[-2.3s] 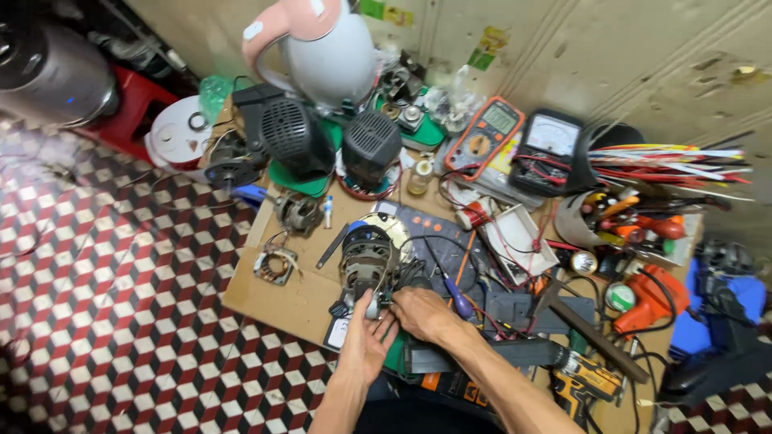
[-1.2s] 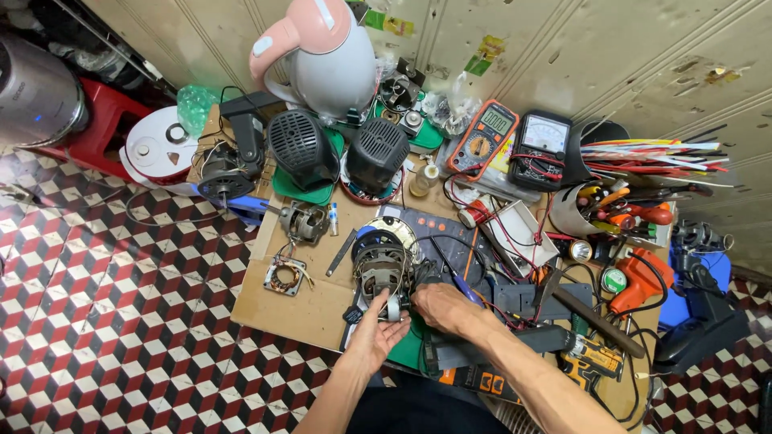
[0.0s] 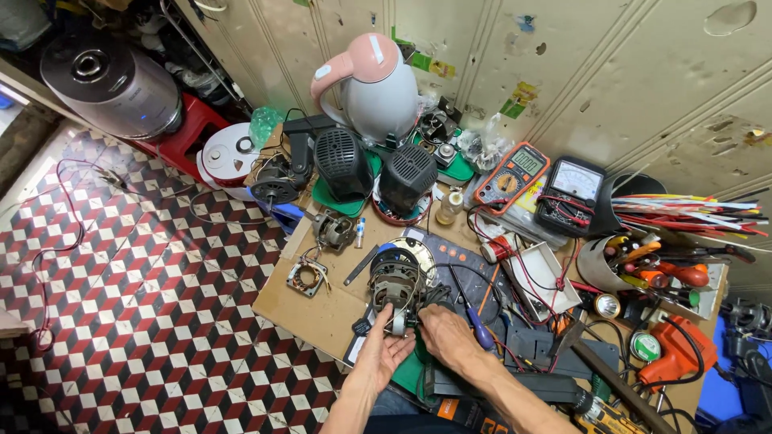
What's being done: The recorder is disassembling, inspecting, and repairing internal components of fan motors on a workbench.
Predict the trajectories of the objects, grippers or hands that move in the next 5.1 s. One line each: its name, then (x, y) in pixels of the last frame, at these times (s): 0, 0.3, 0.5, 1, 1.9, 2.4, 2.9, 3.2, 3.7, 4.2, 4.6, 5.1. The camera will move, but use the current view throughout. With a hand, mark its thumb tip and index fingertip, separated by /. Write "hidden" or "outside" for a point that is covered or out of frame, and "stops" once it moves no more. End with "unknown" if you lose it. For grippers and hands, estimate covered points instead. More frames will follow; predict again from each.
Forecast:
metal motor end cover with gearbox: (393, 303) (393, 301) (393, 301) (392, 301) (390, 300) (389, 300) (397, 304) (399, 301) (407, 301) (406, 298) (409, 301) (404, 292)
left hand: (388, 309)/(403, 321) (390, 308)/(401, 317) (391, 308)/(402, 318) (391, 308)/(404, 318) (391, 306)/(404, 317) (384, 308)/(397, 319) (368, 302)/(379, 309) (371, 299)/(382, 306) (390, 280)/(389, 293) (378, 278)/(383, 281) (397, 287)/(390, 271) (417, 316)/(437, 295)
right hand: (424, 326)/(426, 320) (428, 328)/(427, 324) (429, 330)/(427, 325) (424, 325)/(426, 318) (420, 326)/(425, 320) (535, 288)/(537, 280) (393, 334)/(428, 309) (399, 321)/(431, 304) (404, 314)/(433, 319) (428, 305)/(434, 309) (431, 331)/(428, 330) (435, 347)/(421, 339)

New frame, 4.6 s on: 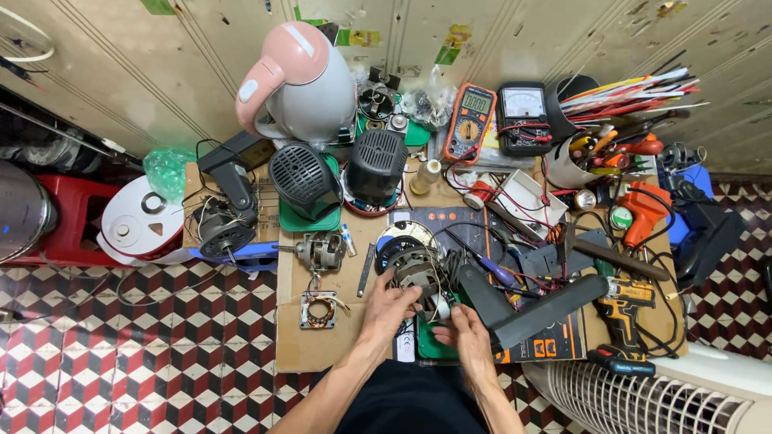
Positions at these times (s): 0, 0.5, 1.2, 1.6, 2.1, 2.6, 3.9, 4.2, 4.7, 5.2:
metal motor end cover with gearbox: (426, 292) (417, 286) (421, 297) (415, 298) (422, 296) (424, 298) (487, 347) (612, 289) (528, 195) (534, 208)
left hand: (415, 288)/(393, 273) (452, 307)/(458, 278) (401, 276)/(389, 267) (396, 277)/(404, 294) (402, 276)/(407, 291) (404, 272)/(410, 284) (406, 269)/(409, 282) (408, 265)/(415, 278) (398, 275)/(403, 287) (400, 275)/(407, 291)
right hand: (459, 307)/(452, 305) (467, 316)/(448, 314) (439, 299)/(431, 305) (428, 294)/(431, 308) (438, 295)/(434, 315) (440, 297)/(435, 318) (516, 349)/(507, 370) (649, 297)/(619, 301) (537, 200)/(560, 187) (543, 227)/(561, 191)

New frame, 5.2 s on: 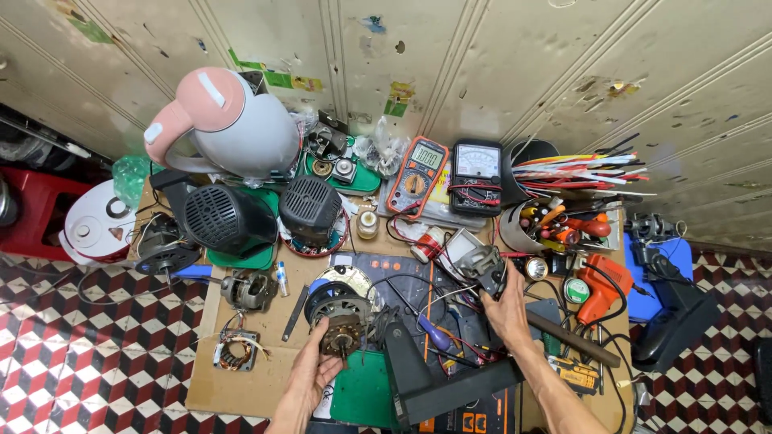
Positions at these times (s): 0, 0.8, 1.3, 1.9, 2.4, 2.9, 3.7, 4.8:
fan motor with copper windings: (341, 328) (339, 325) (342, 327) (341, 312) (348, 314) (349, 309) (354, 309) (341, 320)
left hand: (323, 321)/(335, 335) (302, 309)/(301, 340) (325, 309)/(318, 308) (315, 307)/(300, 295) (322, 308)/(322, 294) (336, 316)/(326, 290) (338, 317)/(330, 291) (339, 327)/(330, 304)
right hand: (482, 291)/(505, 257) (311, 349)/(363, 315) (322, 354)/(366, 318) (326, 330)/(368, 303) (340, 346)/(375, 308) (360, 343)/(376, 309) (369, 338)/(377, 311) (354, 339)/(358, 324)

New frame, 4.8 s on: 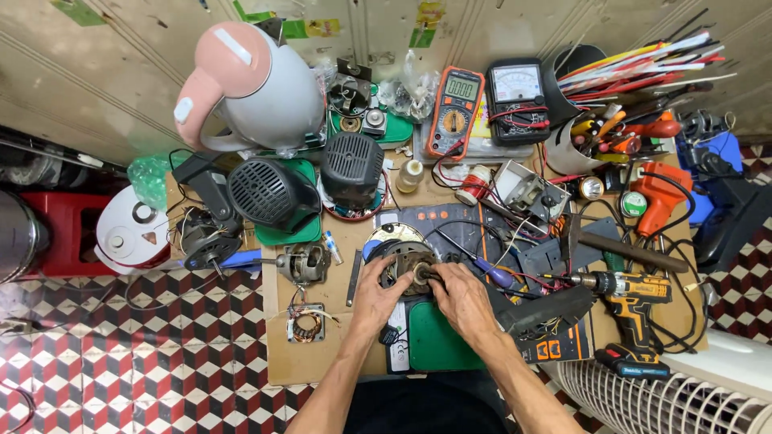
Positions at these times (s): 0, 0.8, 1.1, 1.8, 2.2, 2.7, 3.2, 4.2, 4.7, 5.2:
fan motor with copper windings: (411, 269) (406, 270) (404, 268) (405, 270) (406, 270) (416, 276) (430, 319) (435, 331) (439, 323) (435, 318)
left hand: (410, 277)/(393, 258) (413, 276)/(394, 257) (412, 277)/(394, 257) (414, 281)/(381, 255) (415, 282)/(380, 254) (422, 294)/(392, 250) (421, 351)/(402, 306) (415, 302)/(423, 300) (420, 298)/(423, 298) (406, 277)/(413, 284)
right hand: (432, 284)/(433, 269) (435, 282)/(436, 271) (429, 283)/(431, 271) (433, 283)/(445, 288) (434, 281)/(447, 289) (453, 290)/(447, 317) (445, 361)/(430, 360) (441, 365)/(446, 363) (444, 357)/(451, 353) (416, 353)/(462, 316)

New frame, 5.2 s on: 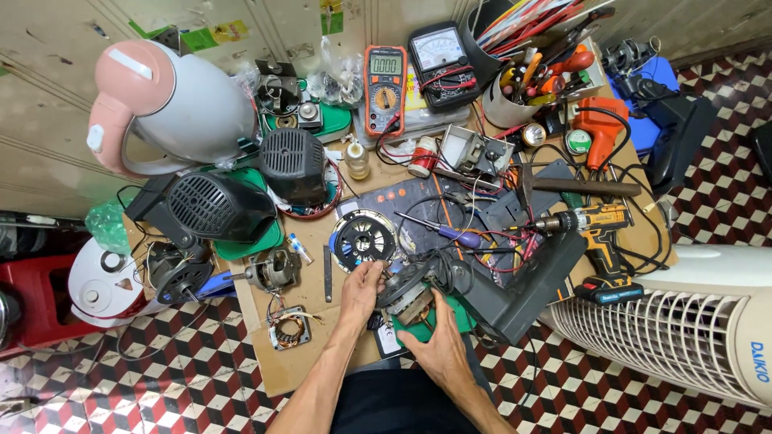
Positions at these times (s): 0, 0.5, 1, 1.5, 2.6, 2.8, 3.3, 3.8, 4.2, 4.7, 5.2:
fan motor with copper windings: (408, 294) (409, 299) (406, 299) (403, 297) (406, 300) (407, 304) (413, 307) (413, 307) (413, 307) (411, 310) (406, 313)
black plastic fan base: (527, 289) (527, 289) (527, 289) (527, 289) (527, 289) (527, 289) (527, 289) (507, 289) (537, 278) (541, 247) (551, 249)
left hand: (379, 264)/(388, 269) (378, 261)/(388, 267) (377, 264)/(385, 269) (377, 265)/(384, 270) (384, 319)/(386, 318) (370, 318)/(373, 320) (373, 318)/(375, 318) (509, 363)/(470, 318) (529, 331)/(500, 308) (526, 292)/(497, 277) (514, 276)/(490, 258)
right hand: (401, 334)/(437, 287) (396, 323)/(436, 288) (397, 325)/(438, 287) (398, 322)/(435, 281) (403, 332)/(434, 286) (419, 333)/(434, 289) (580, 299)/(572, 289) (560, 260)/(543, 260) (568, 255)/(546, 248) (562, 225)/(541, 216) (562, 248)/(547, 233)

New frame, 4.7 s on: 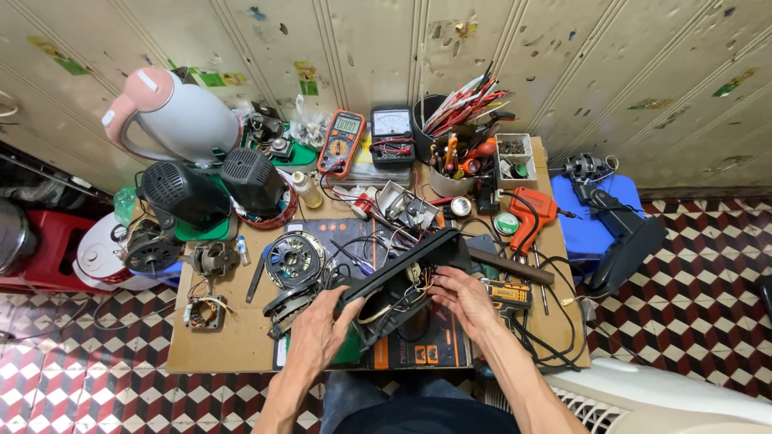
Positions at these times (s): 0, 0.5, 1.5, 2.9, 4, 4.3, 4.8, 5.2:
fan motor with copper windings: (291, 309) (281, 306) (281, 303) (288, 307) (289, 302) (287, 296) stops
left hand: (358, 304)/(349, 290) (346, 283)/(344, 271) (352, 278)/(352, 270) (384, 294)/(382, 287) (371, 293)/(369, 288) (369, 290)/(373, 287) (386, 304)/(377, 307) (390, 306)/(385, 294)
right hand: (444, 278)/(437, 270) (429, 293)/(430, 282) (410, 306)/(407, 309) (461, 279)/(457, 269) (462, 283)/(459, 284) (461, 283)/(457, 283) (459, 287)/(465, 280) (459, 287)/(458, 279)

